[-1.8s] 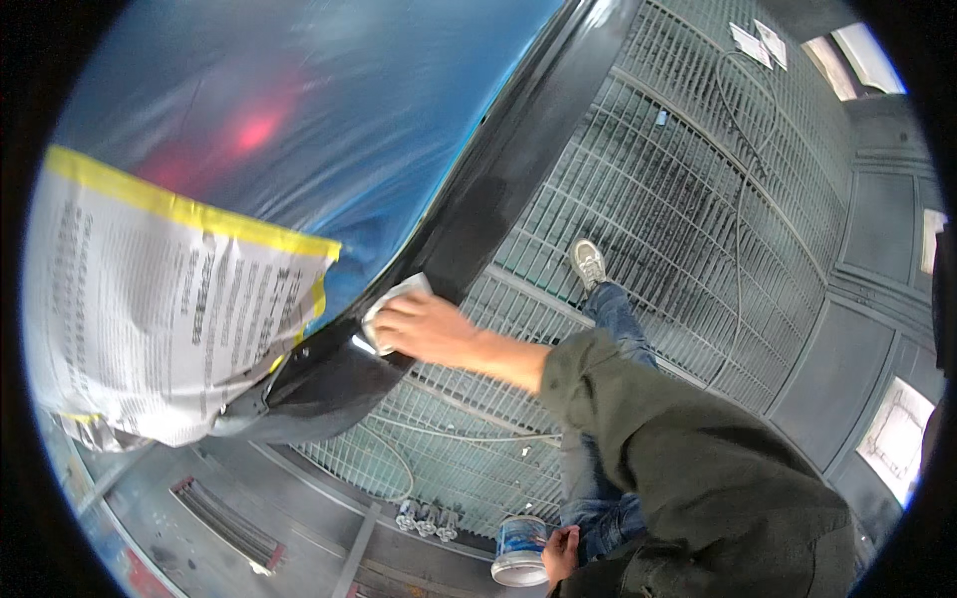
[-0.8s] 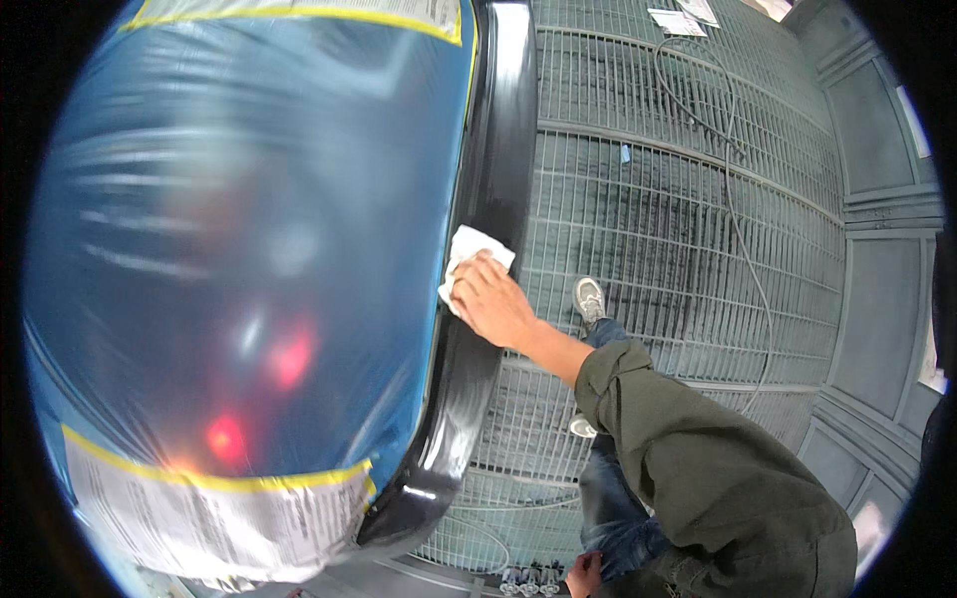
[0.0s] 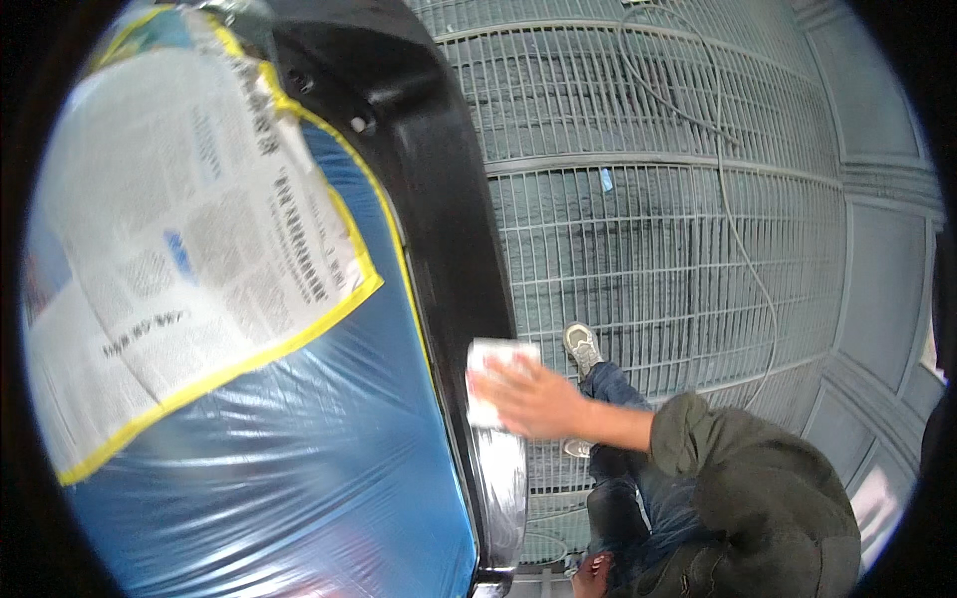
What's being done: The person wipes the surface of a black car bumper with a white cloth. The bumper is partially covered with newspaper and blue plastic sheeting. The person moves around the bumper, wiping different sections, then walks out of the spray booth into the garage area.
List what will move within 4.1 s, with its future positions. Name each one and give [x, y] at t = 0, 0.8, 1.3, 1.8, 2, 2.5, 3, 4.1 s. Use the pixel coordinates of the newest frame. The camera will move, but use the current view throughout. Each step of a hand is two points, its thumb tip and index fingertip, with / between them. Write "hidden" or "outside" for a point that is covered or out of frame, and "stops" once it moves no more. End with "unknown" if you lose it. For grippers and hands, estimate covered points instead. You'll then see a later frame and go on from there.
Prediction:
white wiping cloth: [498, 377] [512, 461] [497, 335] [465, 157] [469, 189] [513, 398] [508, 520] [478, 289]
left hand: [605, 554]/[606, 553] [561, 586]/[556, 585] [562, 593]/[559, 587] [561, 585]/[560, 583] [575, 579]/[578, 578] [559, 583]/[562, 579] outside [593, 587]/[594, 582]
right hand: [490, 407]/[461, 373] [494, 470]/[522, 433] [487, 344]/[484, 323] [470, 153]/[452, 153] [470, 191]/[452, 188] [507, 407]/[498, 393] [508, 513]/[504, 504] [472, 315]/[478, 276]

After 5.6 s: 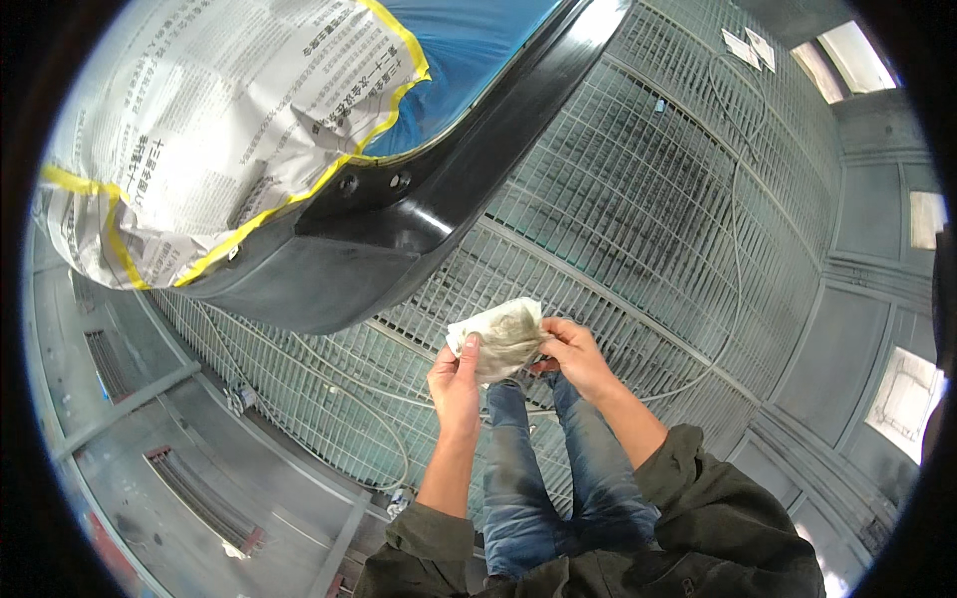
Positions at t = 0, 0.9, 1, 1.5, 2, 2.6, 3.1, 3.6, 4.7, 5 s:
white wiping cloth: [498, 339] [532, 337] [538, 323] [378, 243] [238, 285] [278, 266] [333, 265] [213, 269] [192, 271] [296, 272]
left hand: [473, 338]/[482, 332] [575, 404]/[569, 376] [579, 419]/[566, 390] [543, 486]/[526, 470] [540, 481]/[527, 470] [551, 480]/[537, 467] [490, 492]/[487, 477] [423, 453]/[421, 439] [413, 381]/[407, 372] [413, 388]/[409, 374]
right hand: [540, 344]/[526, 328] [572, 324]/[534, 330] [579, 305]/[541, 307] [383, 274]/[377, 223] [266, 310]/[232, 293] [309, 287]/[270, 276] [354, 303]/[323, 283] [245, 290]/[209, 277] [216, 281]/[182, 274] [324, 278]/[290, 280]

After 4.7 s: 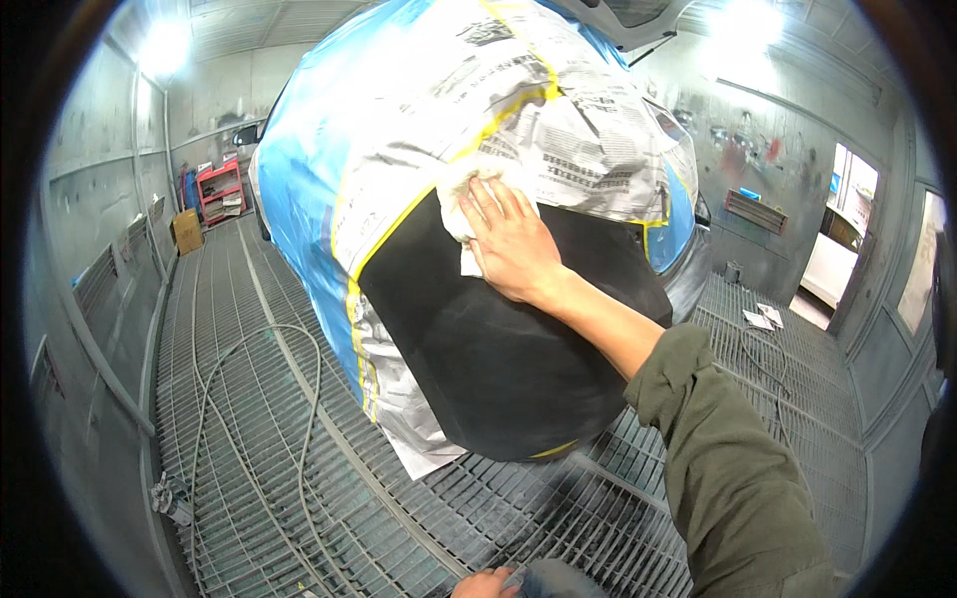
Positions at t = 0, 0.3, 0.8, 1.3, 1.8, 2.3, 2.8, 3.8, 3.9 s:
white wiping cloth: [481, 202] [599, 255] [508, 255] [386, 279] [453, 403] [412, 335] [400, 317] [468, 426] [480, 435]
left hand: [519, 581]/[506, 573] [505, 597]/[498, 582] [532, 579]/[524, 568] [534, 565]/[533, 559] [547, 553]/[546, 551] [551, 558]/[551, 554] [540, 556]/[538, 551] [540, 579]/[531, 564] [543, 580]/[534, 564]
right hand: [471, 241]/[466, 196] [597, 293]/[593, 256] [490, 307]/[466, 263] [394, 313]/[383, 296] [460, 432]/[450, 420] [429, 363]/[411, 355] [413, 344]/[397, 325] [488, 452]/[461, 438] [505, 457]/[486, 448]

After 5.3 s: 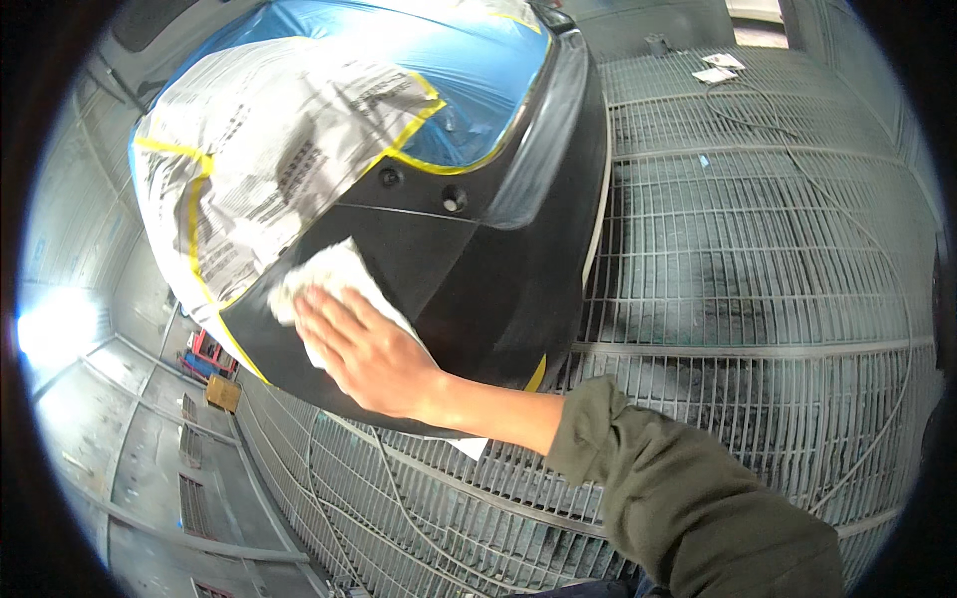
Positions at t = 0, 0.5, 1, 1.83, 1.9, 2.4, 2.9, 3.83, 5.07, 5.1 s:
white wiping cloth: [332, 292] [568, 246] [515, 369] [502, 414] [495, 426] [506, 430] [587, 279] [570, 308] [550, 382] [546, 389]
right hand: [331, 364]/[311, 313] [548, 250]/[566, 220] [479, 399]/[497, 363] [499, 415]/[523, 390] [490, 432]/[514, 406] [521, 421]/[533, 405] [566, 288]/[581, 268] [541, 338]/[543, 320] [548, 377]/[550, 366] [544, 386]/[547, 375]

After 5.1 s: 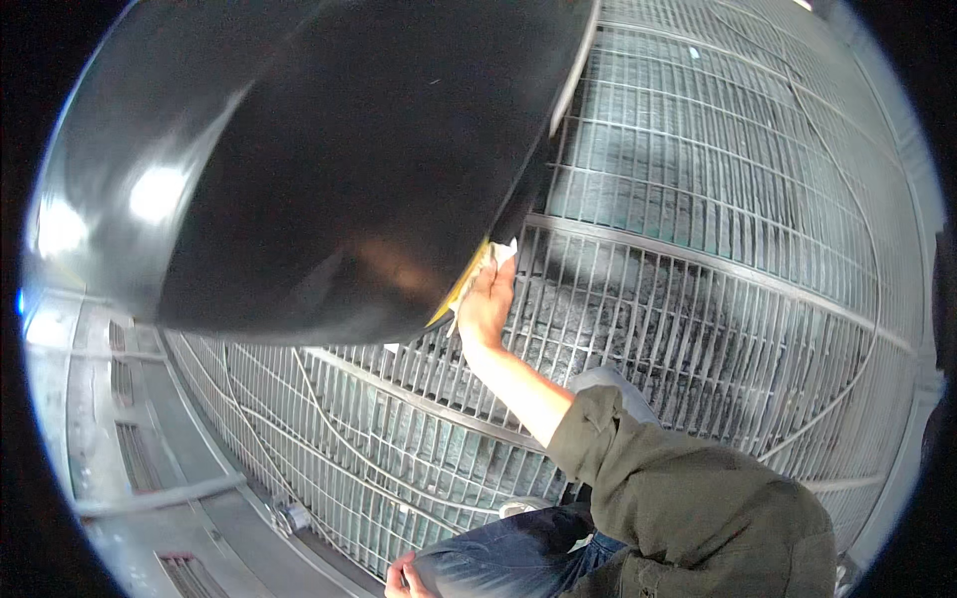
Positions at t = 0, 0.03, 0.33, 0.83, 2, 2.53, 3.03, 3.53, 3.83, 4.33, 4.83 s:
white wiping cloth: [490, 265] [485, 274] [450, 325] [398, 352] [364, 268] [421, 267] [168, 290] [294, 306] [160, 286] [107, 181] [149, 255]
left hand: [402, 566]/[415, 579] [403, 568]/[417, 580] [418, 575]/[426, 576] [435, 579]/[436, 577] outside outside outside outside [438, 595]/[430, 594] [442, 591]/[438, 586] [484, 573]/[479, 568]
right hand: [488, 258]/[491, 243] [482, 271]/[486, 254] [463, 307]/[459, 299] [417, 328]/[417, 323] [393, 297]/[383, 283] [460, 280]/[450, 271] [170, 282]/[161, 288] [302, 309]/[287, 308] [171, 296]/[153, 287] [120, 204]/[87, 138] [178, 297]/[131, 279]

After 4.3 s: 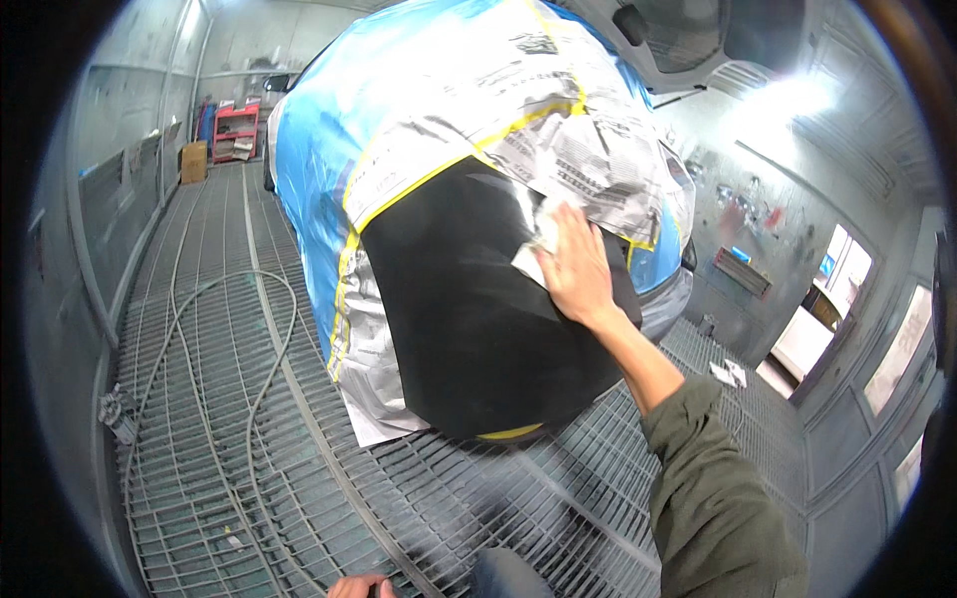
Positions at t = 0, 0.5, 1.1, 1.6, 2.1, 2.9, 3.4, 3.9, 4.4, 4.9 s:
white wiping cloth: [544, 239] [497, 267] [555, 240] [520, 295] [471, 394] [607, 377] [605, 284] [622, 319] [601, 330] [614, 279]
left hand: [388, 588]/[380, 585] [460, 578]/[447, 578] [446, 554]/[434, 551] [423, 564]/[414, 559] [444, 552]/[436, 550] [474, 547]/[461, 547] outside outside outside outside
right hand: [540, 254]/[560, 216] [477, 292]/[476, 253] [549, 244]/[559, 215] [506, 326]/[509, 294] [482, 415]/[470, 390] [612, 375]/[618, 366] [613, 289]/[603, 285] [618, 326]/[615, 308] [599, 318]/[593, 314] [613, 279]/[615, 278]

